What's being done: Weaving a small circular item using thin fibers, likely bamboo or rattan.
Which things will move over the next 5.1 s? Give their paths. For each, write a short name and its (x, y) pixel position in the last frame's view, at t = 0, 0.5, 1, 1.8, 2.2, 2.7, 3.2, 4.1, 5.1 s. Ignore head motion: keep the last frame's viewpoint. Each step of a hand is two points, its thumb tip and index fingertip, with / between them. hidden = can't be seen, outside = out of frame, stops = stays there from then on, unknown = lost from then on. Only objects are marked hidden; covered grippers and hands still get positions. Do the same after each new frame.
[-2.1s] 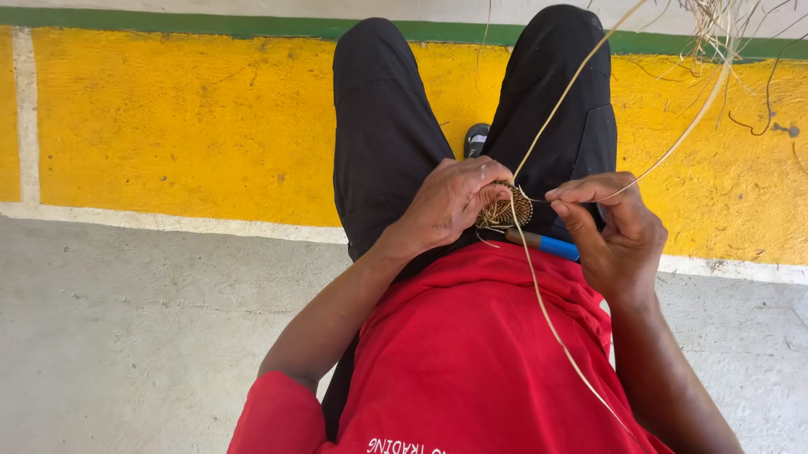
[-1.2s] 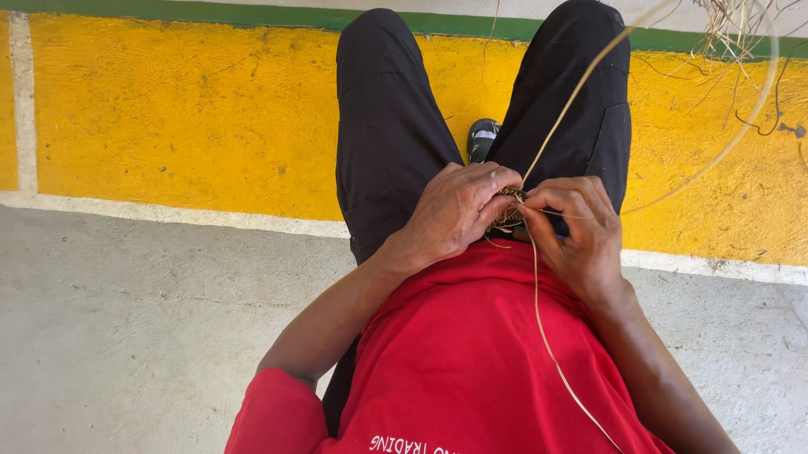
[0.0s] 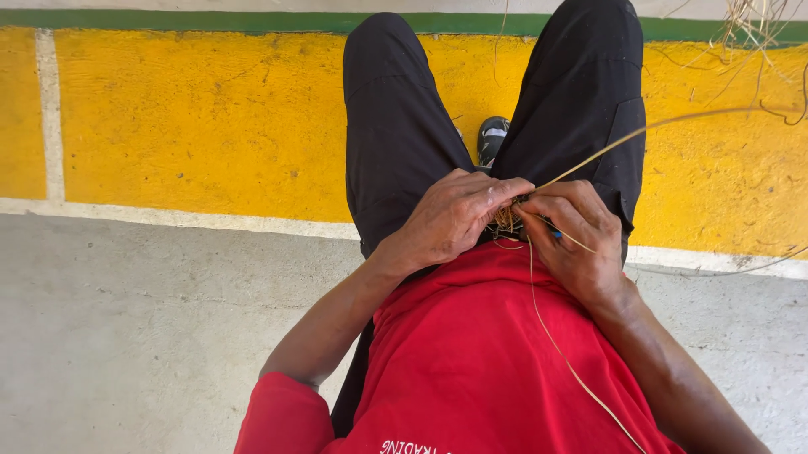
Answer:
small round woven disc: (509, 216) (520, 244) (513, 238) (521, 228) (511, 235) (524, 231) (525, 229) (526, 223) (513, 211)
long thin weaving fiber: (694, 115) (597, 379) (608, 335) (554, 224) (524, 148) (517, 190) (590, 211) hidden (695, 7)
left hand: (502, 204)/(528, 180) (496, 245)/(502, 241) (493, 234)/(500, 228) (501, 216)/(513, 206) (504, 225)/(513, 217) (501, 224)/(529, 221) (515, 212)/(530, 205) (517, 196)/(523, 197) (515, 185)/(524, 182)
right hand: (518, 215)/(527, 207) (513, 229)/(509, 218) (536, 188)/(533, 182) (537, 217)/(527, 188) (533, 219)/(540, 214) (526, 152)/(547, 174) (531, 186)/(528, 183) unknown

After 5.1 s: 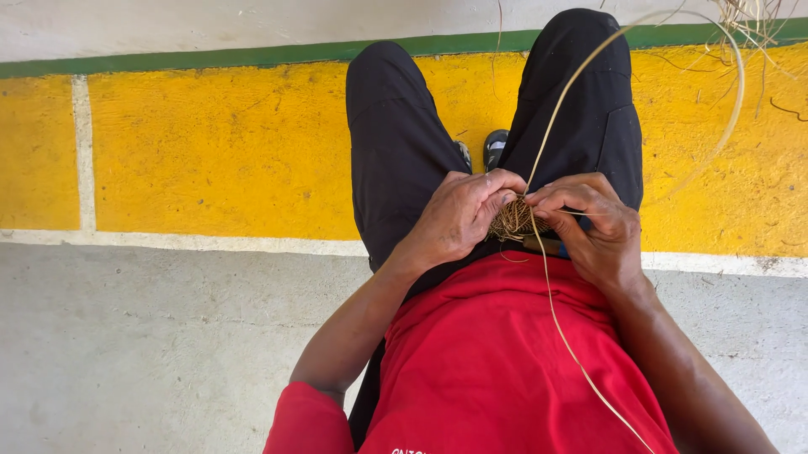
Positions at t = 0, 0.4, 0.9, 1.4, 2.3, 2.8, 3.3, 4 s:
small round woven disc: (514, 218) (511, 225) (508, 247) (509, 244) (521, 234) (542, 246) (534, 233) (514, 220)
long thin weaving fiber: (669, 13) (719, 108) (634, 392) (579, 368) (582, 230) (593, 176) (609, 97) (630, 30)
left hand: (513, 193)/(522, 190) (512, 208)/(527, 192) (492, 260)/(496, 253) (495, 259)/(503, 251) (507, 222)/(513, 213) (530, 240)/(530, 232) (525, 211)/(528, 207) (516, 198)/(520, 191)
right hand: (535, 211)/(542, 206) (526, 224)/(529, 212) (517, 251)/(511, 236) (523, 230)/(521, 230) (521, 204)/(507, 197) unknown

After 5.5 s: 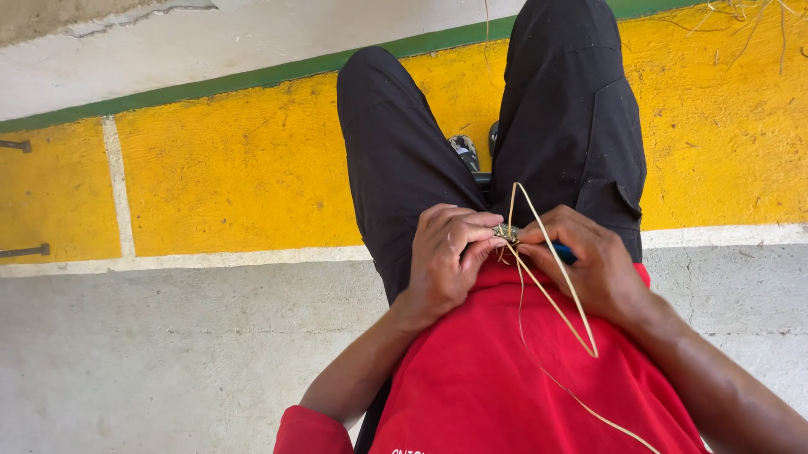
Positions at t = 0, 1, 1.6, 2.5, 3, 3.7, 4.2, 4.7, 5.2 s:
small round woven disc: (506, 236) (500, 218) (499, 212) (501, 209) (503, 217) (492, 191) (486, 135) (464, 135) (415, 78)
blue-handled awl: (561, 251) (561, 251) (561, 251) (561, 251) (561, 251) (561, 251) (561, 251) (561, 251) (550, 275)
long thin weaving fiber: (581, 313) (523, 116) (491, 127) (595, 74) (501, 140) (562, 34) (600, 10) (346, 200) (246, 59)
left hand: (502, 241)/(488, 235) (493, 200)/(498, 190) (488, 194)/(502, 178) (483, 192)/(501, 181) (486, 197)/(501, 190) (482, 150)/(494, 135) (500, 181)/(475, 138) (442, 144)/(453, 139) (370, 102)/(406, 86)
right hand: (526, 251)/(530, 235) (575, 33)/(577, 50) (513, 184)/(502, 173) (504, 165)/(498, 153) (505, 84)/(532, 107) (524, 197)/(510, 185) (504, 163)/(504, 135) (488, 216)/(483, 199) (546, 284)/(545, 266)

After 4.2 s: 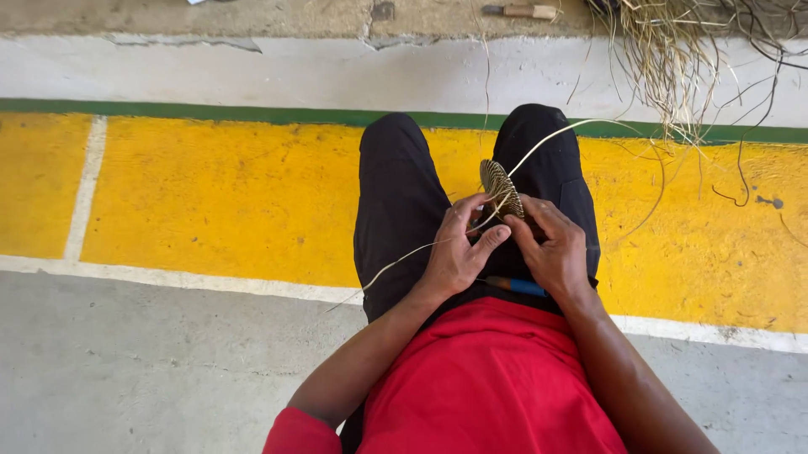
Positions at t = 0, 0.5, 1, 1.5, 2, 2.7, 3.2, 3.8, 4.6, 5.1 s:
small round woven disc: (501, 193) (481, 189) (453, 135) (452, 142) (488, 154) (467, 116) (453, 121) stops
blue-handled awl: (515, 285) (515, 285) (527, 327) (558, 352) (562, 333) (565, 335) (535, 9) outside stops
long thin weaving fiber: (606, 121) (365, 220) (318, 84) (355, 55) (431, 55) (329, 244) (356, 239) (377, 224) (413, 165) (418, 84)
left hand: (507, 232)/(488, 195) (464, 191)/(469, 192) (412, 143)/(442, 140) (417, 141)/(436, 149) (458, 163)/(464, 148) (441, 133)/(440, 113) (432, 139)/(429, 115) (438, 132)/(449, 102) (447, 132)/(444, 128) (434, 129)/(444, 117)
right hand: (511, 219)/(516, 196) (489, 261)/(488, 246) (526, 335)/(527, 319) (517, 327)/(531, 307) (536, 197)/(540, 193) (560, 336)/(562, 323) (526, 26)/(530, 11) (495, 113)/(486, 129) (477, 137)/(478, 129) (490, 128)/(468, 109)

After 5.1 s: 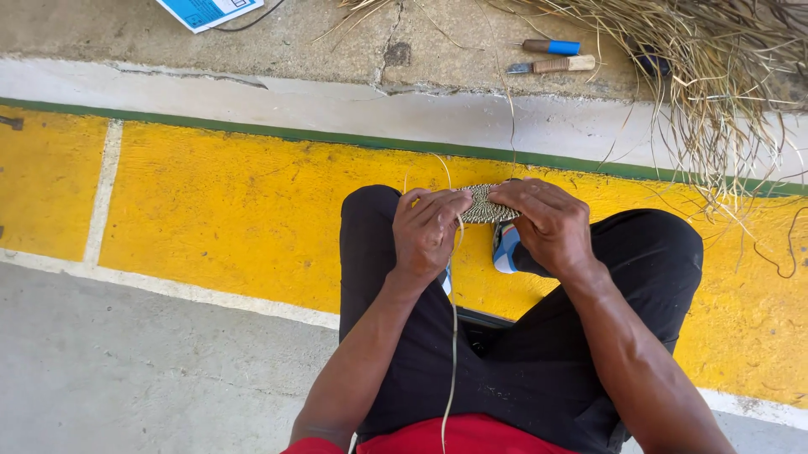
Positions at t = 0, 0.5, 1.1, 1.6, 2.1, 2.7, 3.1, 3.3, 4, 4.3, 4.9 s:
small round woven disc: (482, 203) (480, 203) (483, 205) (486, 200) (492, 213) (489, 231) (490, 237) (484, 238) (486, 204) (468, 215) (448, 212)
small wooden-handled knife: (552, 66) (552, 66) (552, 66) (552, 66) (552, 66) (552, 66) (552, 66) (552, 66) (552, 66) (552, 66) (537, 85)
long thin weaving fiber: (442, 161) (436, 160) (429, 150) (423, 132) (343, 151) (347, 198) (381, 130) (363, 159) (412, 102) (411, 121) (373, 144)
left hand: (456, 209)/(468, 201) (456, 210)/(467, 202) (469, 215)/(476, 203) (427, 196)/(453, 199) (462, 208)/(466, 216) (471, 223)/(470, 224) (477, 233)/(469, 223) (476, 230)/(465, 227) (463, 205)/(434, 180) (460, 211)/(452, 200) (430, 203)/(433, 192)
right hand: (516, 210)/(494, 193) (504, 219)/(493, 199) (513, 213)/(491, 206) (507, 224)/(488, 212) (517, 216)/(514, 215) (516, 227)/(508, 219) (510, 231)/(504, 229) (503, 231)/(494, 221) (521, 192)/(510, 191) (498, 204)/(491, 199) (535, 84)/(535, 81)

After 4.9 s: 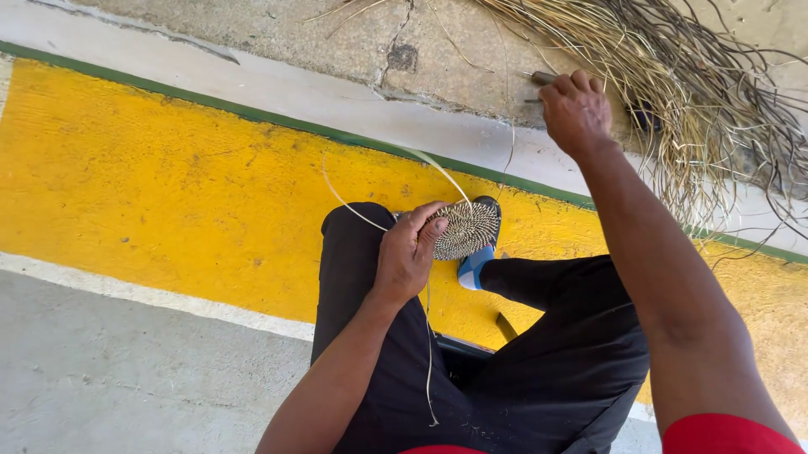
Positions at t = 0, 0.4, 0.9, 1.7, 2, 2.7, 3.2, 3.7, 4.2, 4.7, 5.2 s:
small round woven disc: (460, 230) (472, 227) (526, 239) (526, 242) (532, 246) (524, 247) (517, 250) (484, 241) (515, 243) stops
small wooden-handled knife: (545, 101) (579, 200) (532, 277) (538, 280) (547, 284) (529, 287) (532, 285) (641, 253) (528, 285) (527, 287) (538, 289)
long thin weaving fiber: (385, 145) (432, 169) (385, 243) (404, 292) (444, 371) (436, 377) (435, 366) (648, 393) (405, 410) (408, 411) (416, 435)
left hand: (443, 219)/(442, 204) (476, 237)/(477, 215) (505, 261)/(516, 243) (505, 265)/(517, 245) (510, 268)/(523, 251) (497, 265)/(513, 250) (497, 272)/(510, 255) (467, 257)/(477, 245) (490, 264)/(506, 247) (495, 268)/(509, 251) (496, 273)/(509, 256)
right hand: (542, 99)/(541, 95) (577, 212)/(574, 206) (512, 280)/(536, 247) (515, 280)/(538, 250) (526, 285)/(544, 252) (507, 289)/(530, 255) (513, 290)/(533, 258) (619, 254)/(623, 237) (507, 288)/(531, 253) (509, 287)/(534, 256) (516, 288)/(535, 257)

